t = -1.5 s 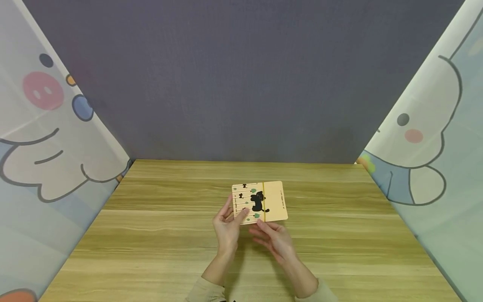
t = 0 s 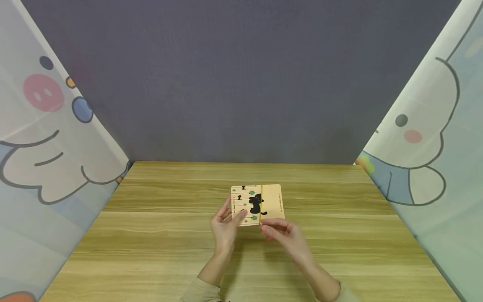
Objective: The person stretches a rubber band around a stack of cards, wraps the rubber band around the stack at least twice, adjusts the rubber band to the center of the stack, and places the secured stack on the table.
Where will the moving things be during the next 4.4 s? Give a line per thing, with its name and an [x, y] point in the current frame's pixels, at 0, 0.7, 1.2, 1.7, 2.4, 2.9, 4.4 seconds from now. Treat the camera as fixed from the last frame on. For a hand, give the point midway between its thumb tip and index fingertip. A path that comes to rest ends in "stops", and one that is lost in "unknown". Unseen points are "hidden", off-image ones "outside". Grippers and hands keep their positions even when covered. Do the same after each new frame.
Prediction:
stack of cream cards with black cat print: [257, 205] [259, 209] [260, 210] [260, 210] [264, 213] [261, 211] [265, 213]
yellow rubber band: [261, 205] [262, 209] [263, 211] [263, 210] [265, 213] stops
left hand: [237, 206] [239, 210] [239, 210] [239, 211] [244, 212] stops
right hand: [264, 230] [270, 196] [267, 189] [265, 195] stops

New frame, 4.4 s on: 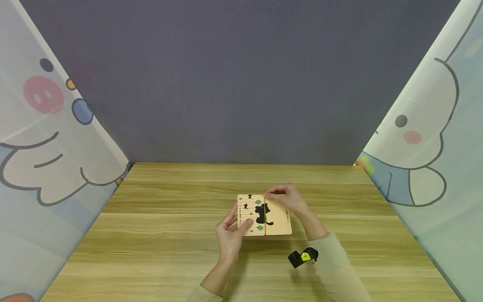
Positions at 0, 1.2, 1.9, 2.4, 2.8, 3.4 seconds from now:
stack of cream cards with black cat print: [264, 215] [260, 212] [256, 208] [254, 206] stops
yellow rubber band: [265, 215] [260, 212] [256, 208] [254, 206] stops
left hand: [244, 214] [240, 213] [236, 209] [235, 207] stops
right hand: [264, 199] [278, 190] [281, 206] [278, 209] [275, 205] [272, 205]

